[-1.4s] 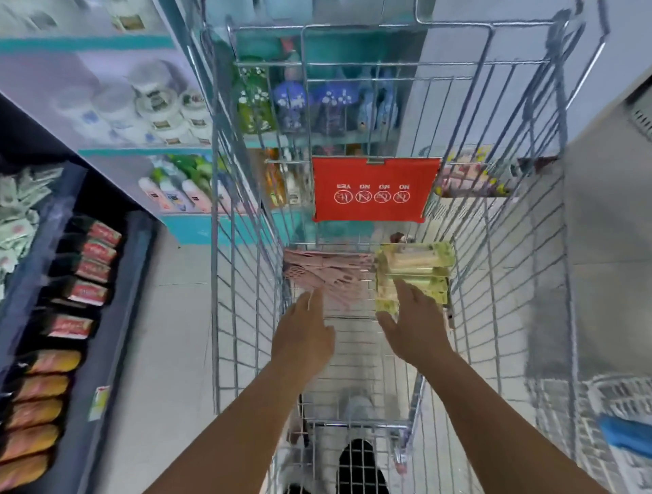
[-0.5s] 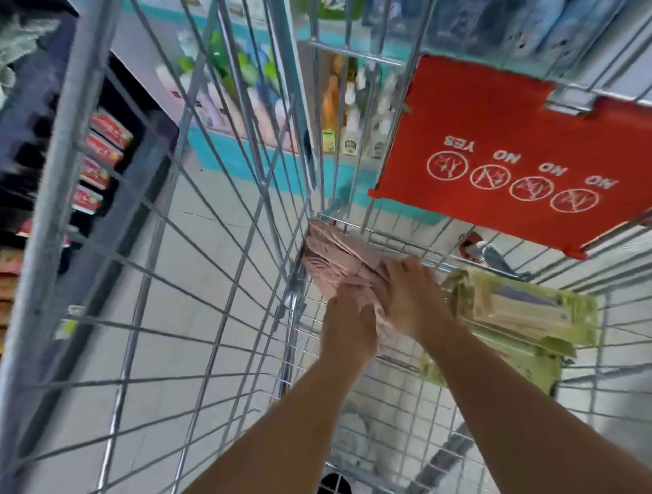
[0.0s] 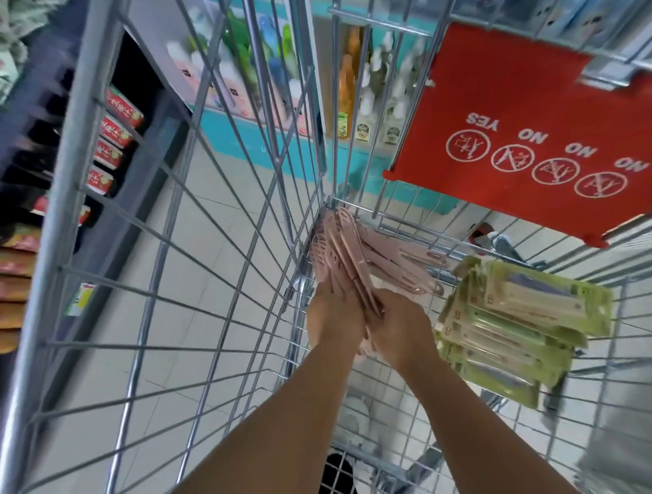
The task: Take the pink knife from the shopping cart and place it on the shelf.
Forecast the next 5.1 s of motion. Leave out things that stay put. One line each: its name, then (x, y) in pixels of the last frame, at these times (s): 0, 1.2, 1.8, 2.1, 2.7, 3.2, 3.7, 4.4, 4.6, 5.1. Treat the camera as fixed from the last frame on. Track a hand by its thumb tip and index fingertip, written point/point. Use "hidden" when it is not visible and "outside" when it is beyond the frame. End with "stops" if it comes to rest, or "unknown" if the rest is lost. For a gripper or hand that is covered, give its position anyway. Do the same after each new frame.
bunch of pink knives: (326, 263) (189, 344) hidden hidden hidden hidden hidden hidden hidden hidden
bunch of pink knives: (357, 265) (429, 414) hidden hidden hidden hidden hidden hidden hidden hidden
left hand: (345, 278)/(337, 285) outside unknown
right hand: (361, 300)/(363, 311) outside unknown

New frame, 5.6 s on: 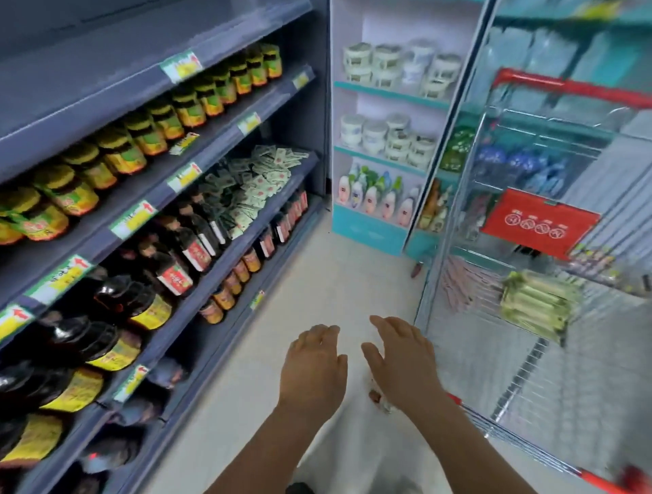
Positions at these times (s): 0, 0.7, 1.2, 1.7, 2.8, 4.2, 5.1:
bunch of pink knives: hidden hidden hidden hidden (441, 281) (249, 159) outside
bunch of pink knives: hidden hidden hidden hidden (459, 274) (288, 154) outside
left hand: (343, 344)/(337, 313) (511, 341)/(502, 311) (490, 291)/(479, 272) (465, 295)/(451, 283) (447, 304)/(435, 292) (250, 199)/(259, 206) outside
right hand: (366, 337)/(371, 308) (525, 343)/(531, 325) (511, 289)/(518, 278) (480, 287)/(482, 278) (473, 296)/(469, 292) (307, 192)/(305, 181) outside

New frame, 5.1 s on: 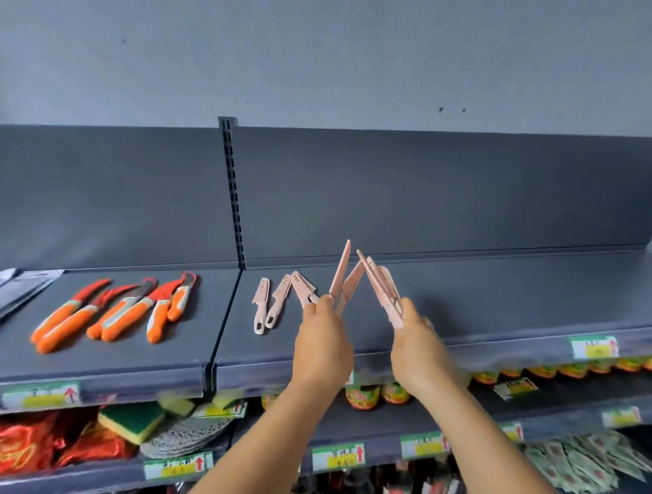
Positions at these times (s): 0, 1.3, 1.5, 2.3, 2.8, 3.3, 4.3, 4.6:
bunch of pink knives: (343, 282) (323, 290) stops
bunch of pink knives: (383, 290) (355, 295) stops
left hand: (328, 319)/(333, 301) (341, 307)/(332, 286) (345, 349)/(344, 325) outside unknown
right hand: (406, 331)/(403, 297) (356, 288)/(364, 267) (360, 329)/(370, 299) outside unknown

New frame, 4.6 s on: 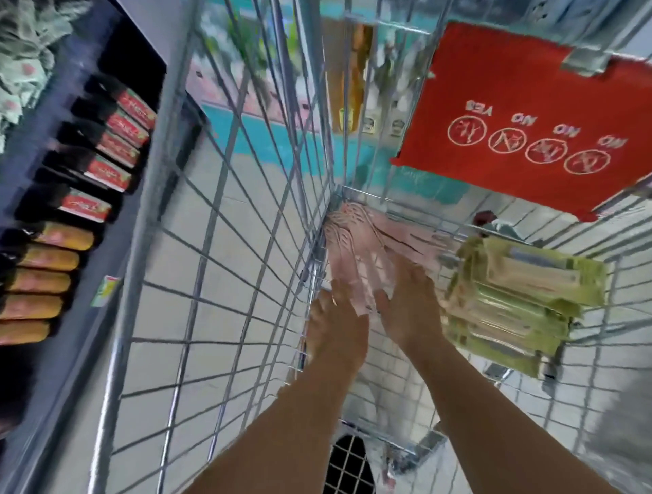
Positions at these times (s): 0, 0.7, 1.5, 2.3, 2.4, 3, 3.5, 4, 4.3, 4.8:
bunch of pink knives: hidden (333, 262) (308, 268) hidden hidden hidden hidden hidden hidden hidden
left hand: (363, 308)/(331, 273) (329, 317)/(316, 292) (278, 371)/(280, 319) unknown
right hand: (379, 286)/(390, 249) (386, 295)/(387, 260) (395, 374)/(371, 300) unknown

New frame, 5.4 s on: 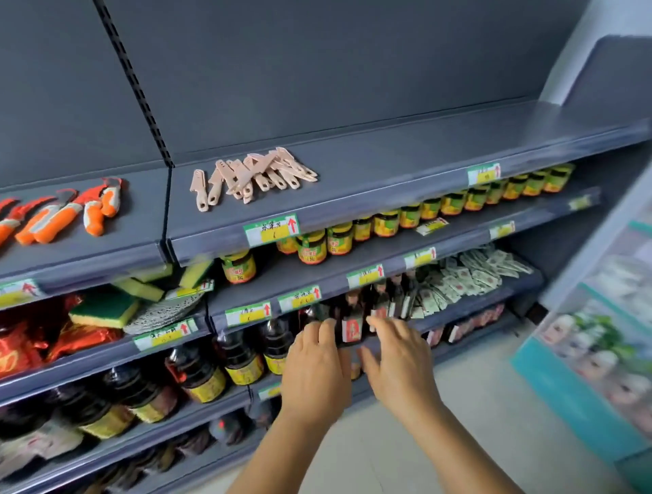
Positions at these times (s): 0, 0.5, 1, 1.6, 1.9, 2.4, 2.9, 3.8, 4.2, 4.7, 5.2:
left hand: (346, 341)/(333, 316) outside/(446, 483) outside outside outside outside outside outside outside outside outside
right hand: (358, 361)/(366, 331) outside outside outside outside outside outside outside outside outside outside

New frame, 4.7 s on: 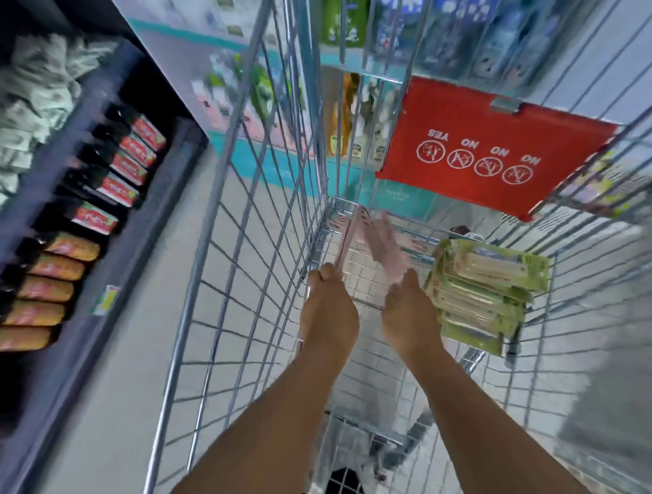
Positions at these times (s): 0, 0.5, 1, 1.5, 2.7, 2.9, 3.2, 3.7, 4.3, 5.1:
bunch of pink knives: (346, 244) (234, 189) hidden hidden hidden hidden hidden hidden hidden hidden
bunch of pink knives: (388, 250) (337, 191) hidden hidden hidden hidden hidden hidden hidden hidden
left hand: (334, 297)/(332, 268) (194, 315)/(201, 260) unknown
right hand: (394, 289)/(398, 276) (354, 280)/(349, 260) unknown

